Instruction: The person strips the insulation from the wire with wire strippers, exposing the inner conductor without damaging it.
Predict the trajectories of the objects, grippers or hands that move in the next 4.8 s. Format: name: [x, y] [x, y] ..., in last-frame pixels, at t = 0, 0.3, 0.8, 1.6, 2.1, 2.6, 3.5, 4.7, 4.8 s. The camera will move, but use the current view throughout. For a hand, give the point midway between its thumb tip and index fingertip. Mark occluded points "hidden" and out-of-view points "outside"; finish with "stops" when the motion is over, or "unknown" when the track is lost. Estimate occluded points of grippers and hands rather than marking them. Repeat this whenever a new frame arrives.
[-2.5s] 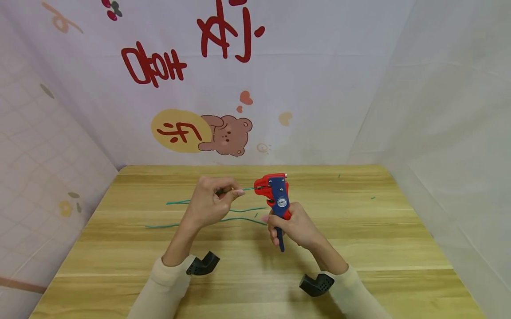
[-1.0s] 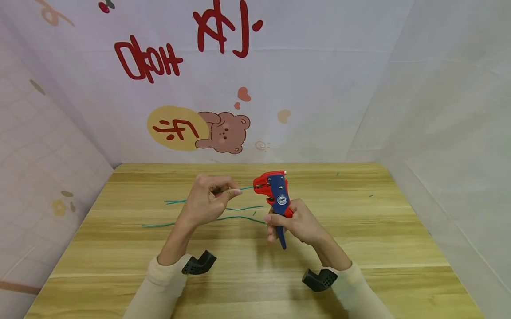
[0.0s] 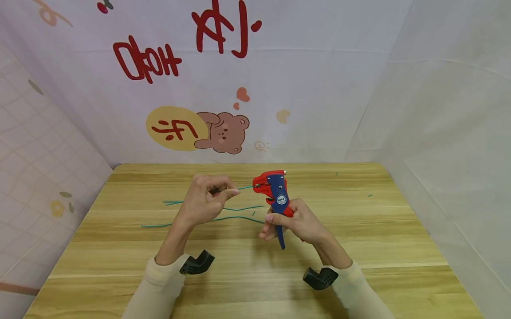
red and blue wire stripper: [280, 198] [280, 198] [281, 198] [306, 187] [323, 180] [323, 181] [320, 189] [332, 204] [331, 204]
thin green wire: [233, 190] [232, 189] [231, 189] [210, 184] [195, 180] [209, 181] [209, 182] [209, 189] [208, 188]

